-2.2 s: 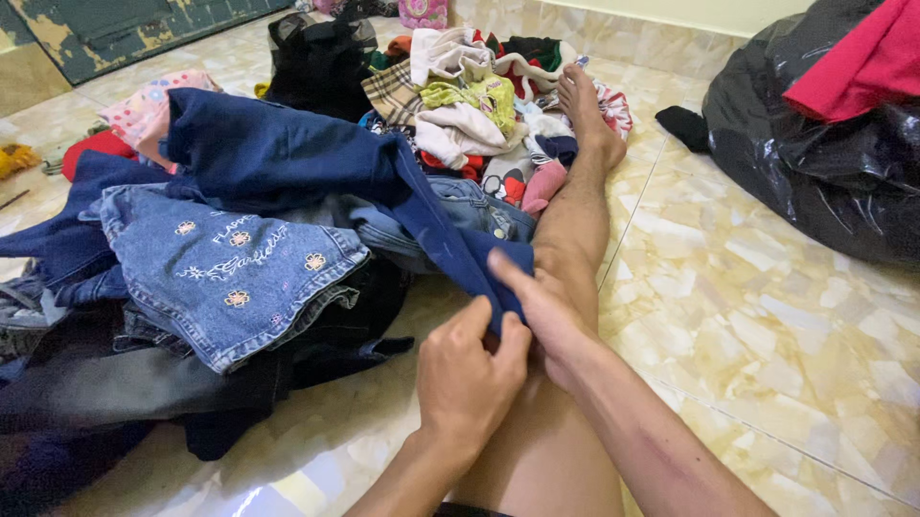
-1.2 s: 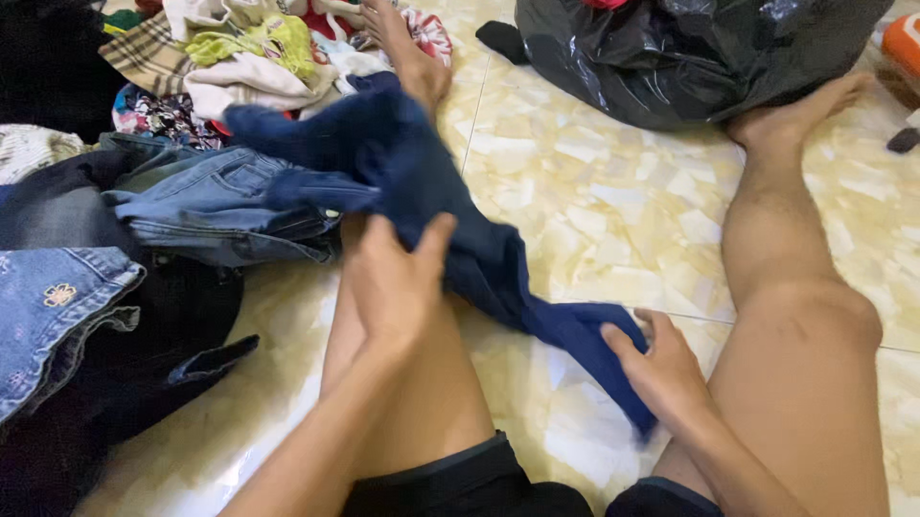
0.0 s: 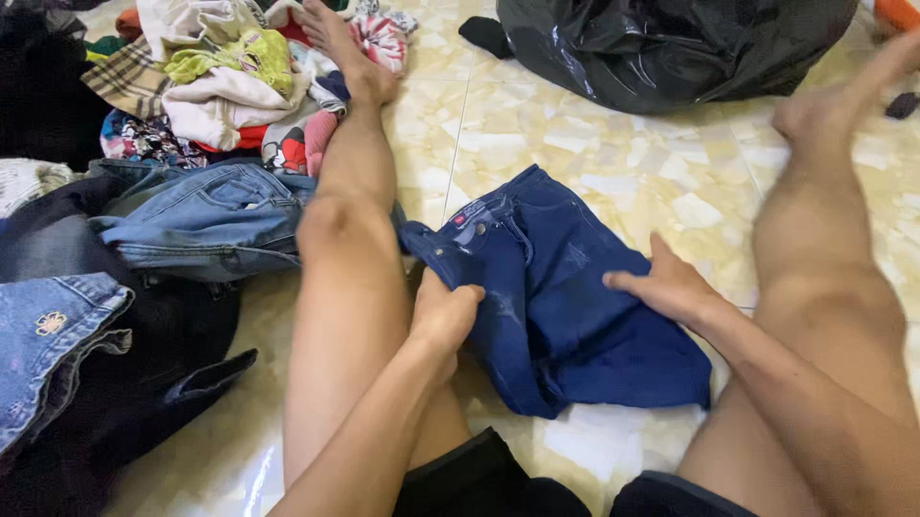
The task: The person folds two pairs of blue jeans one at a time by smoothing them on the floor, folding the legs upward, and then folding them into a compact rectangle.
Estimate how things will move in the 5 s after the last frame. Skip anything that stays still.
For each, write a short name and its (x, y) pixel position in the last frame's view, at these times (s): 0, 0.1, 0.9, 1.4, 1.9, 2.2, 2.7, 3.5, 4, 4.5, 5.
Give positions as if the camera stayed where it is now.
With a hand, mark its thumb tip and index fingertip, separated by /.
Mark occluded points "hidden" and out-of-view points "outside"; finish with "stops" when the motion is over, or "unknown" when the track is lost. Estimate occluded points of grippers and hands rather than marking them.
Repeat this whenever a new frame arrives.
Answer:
dark blue jeans with star marks: (553, 302) (559, 316) (574, 344) (562, 339) (597, 228) (589, 230) (587, 237) (582, 262) (576, 276) (585, 253) (582, 256)
left hand: (488, 294)/(463, 277) (481, 287)/(464, 270) (489, 267)/(495, 272) (509, 283)/(488, 273) (484, 167)/(438, 168) (516, 284)/(470, 280) (488, 258)/(511, 275) (530, 334)/(494, 282) (565, 367)/(520, 316) (500, 262)/(491, 242) (500, 306)/(476, 301)
right hand: (604, 285)/(656, 243) (606, 297)/(634, 278) (647, 378)/(625, 379) (627, 340)/(663, 341) (704, 203)/(753, 198) (663, 335)/(704, 302) (673, 315)/(688, 302) (632, 338)/(659, 393) (561, 419)/(603, 343) (587, 331)/(622, 293) (565, 410)/(532, 351)

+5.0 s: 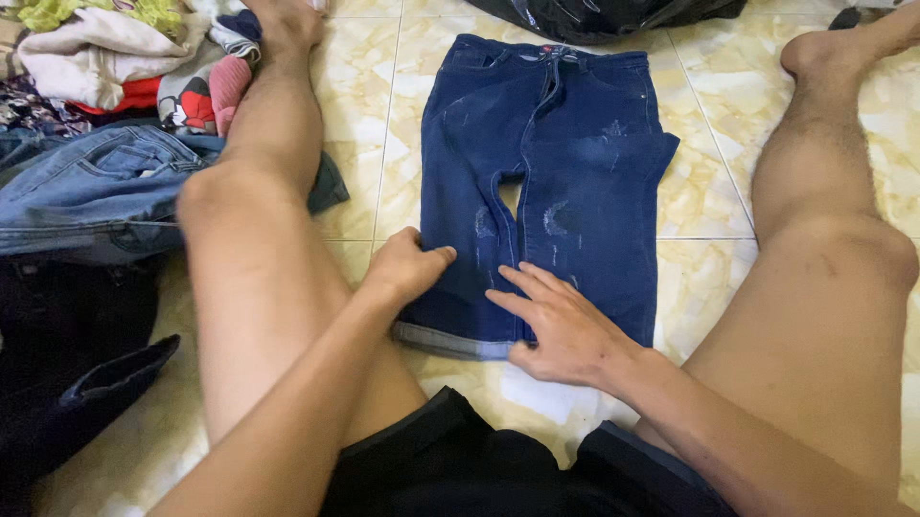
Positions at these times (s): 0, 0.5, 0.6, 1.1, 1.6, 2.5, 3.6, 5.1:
left hand: (453, 257)/(428, 254) (436, 242)/(453, 265) (430, 243)/(449, 262) (401, 261)/(398, 242) (424, 286)/(424, 277) (410, 279)/(384, 284) (450, 278)/(430, 245) (537, 298)/(540, 333)
right hand: (525, 357)/(489, 301) (490, 347)/(466, 287) (484, 321)/(471, 304) (534, 344)/(488, 302) (507, 283)/(507, 288) (492, 268)/(522, 258) (474, 341)/(490, 281) (639, 322)/(633, 329)

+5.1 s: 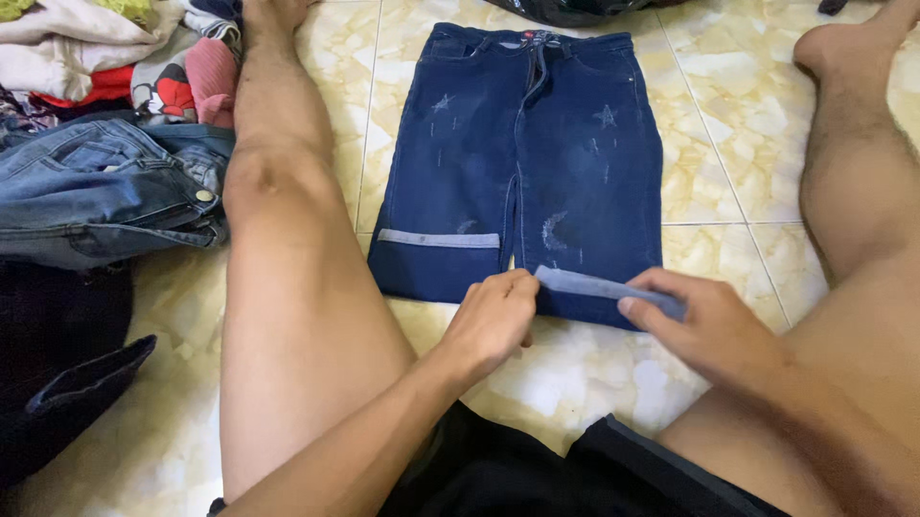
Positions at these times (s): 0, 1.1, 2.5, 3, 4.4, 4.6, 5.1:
left hand: (521, 289)/(524, 325) (531, 297)/(516, 287) (533, 323)/(493, 259) (495, 324)/(506, 266) (407, 313)/(441, 267) (401, 286)/(425, 273) (422, 249)/(410, 234)
right hand: (627, 310)/(621, 318) (626, 280)/(647, 279) (539, 331)/(543, 274) (551, 306)/(539, 270) (499, 320)/(491, 279) (499, 276)/(494, 268) (515, 209)/(522, 217)

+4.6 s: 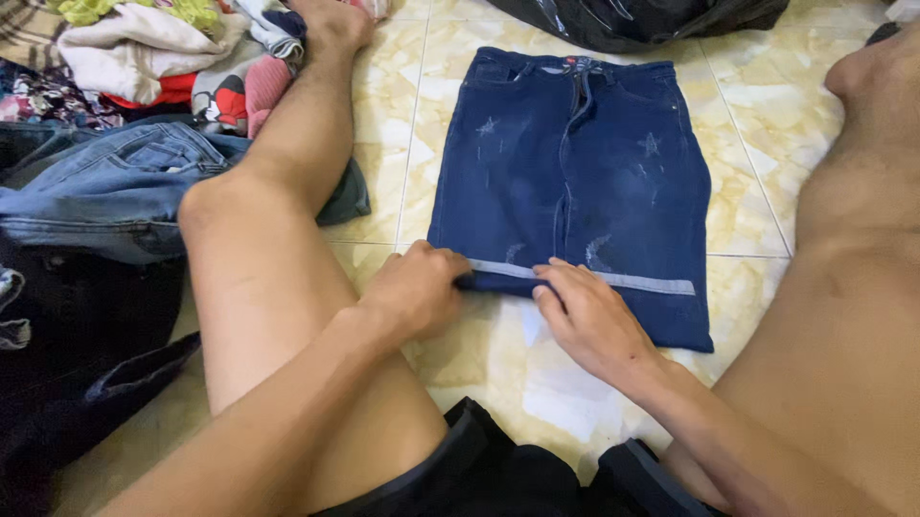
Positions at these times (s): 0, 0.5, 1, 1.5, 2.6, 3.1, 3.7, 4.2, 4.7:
left hand: (440, 299)/(463, 288) (462, 264)/(448, 249) (454, 249)/(425, 240) (455, 252)/(428, 237) (542, 349)/(568, 282) (583, 349)/(597, 333) (618, 281)/(595, 271) (608, 291)/(593, 276) (602, 293)/(585, 278)
right hand: (538, 297)/(532, 288) (558, 231)/(561, 239) (536, 252)/(564, 220) (487, 296)/(503, 246) (651, 344)/(639, 291) (705, 336)/(684, 324) (702, 290)/(709, 274) (697, 278)/(721, 270) (620, 334)/(622, 266)

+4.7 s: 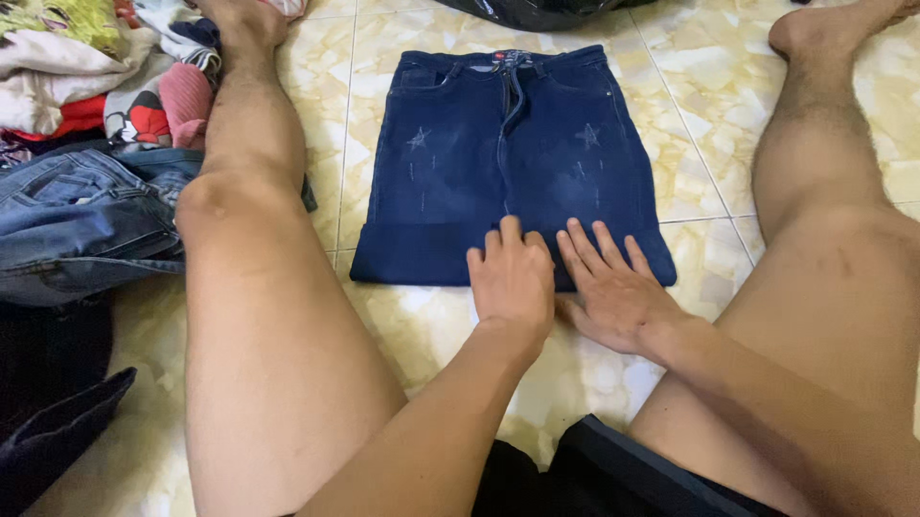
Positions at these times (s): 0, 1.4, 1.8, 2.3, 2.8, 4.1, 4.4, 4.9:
dark blue jeans with star marks: (509, 169) (503, 178) (488, 198) (491, 193) (485, 193) (490, 188) stops
left hand: (547, 274)/(528, 260) (373, 289)/(388, 282) (375, 269)/(364, 252) (382, 258)/(344, 246) (422, 278)/(416, 234) (560, 325)/(554, 300) (557, 267)/(540, 245) (533, 247)/(498, 233)
right hand: (568, 311)/(564, 244) (471, 282)/(473, 276) (463, 228)/(471, 234) (462, 247)/(488, 213) (441, 301)/(428, 243) (663, 294)/(637, 280) (648, 226)/(649, 215) (630, 222)/(649, 209)

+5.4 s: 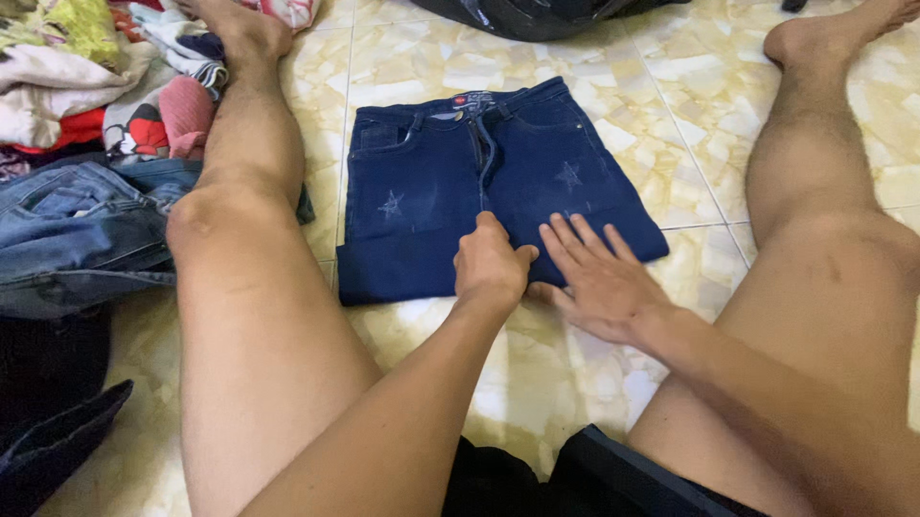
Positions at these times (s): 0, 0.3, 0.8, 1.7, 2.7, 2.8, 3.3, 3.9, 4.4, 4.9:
dark blue jeans with star marks: (492, 191) (492, 193) (493, 197) (547, 173) (534, 203) (533, 202) (547, 231) (543, 238) (530, 234) (516, 241)
left hand: (529, 257)/(501, 244) (525, 258)/(505, 248) (441, 283)/(453, 305) (559, 292)/(573, 247) (583, 328)/(574, 266) (578, 343)/(574, 265) (515, 343)/(497, 225) (488, 269)/(476, 256) (452, 212)/(451, 231) (457, 254)/(434, 263)
right hand: (545, 295)/(543, 237) (542, 292)/(553, 233) (541, 273)/(554, 235) (609, 270)/(630, 246) (594, 221)/(598, 263) (581, 246)/(602, 268) (624, 263)/(621, 279) (618, 277)/(585, 252) (584, 270)/(578, 242) (570, 237)/(596, 247)

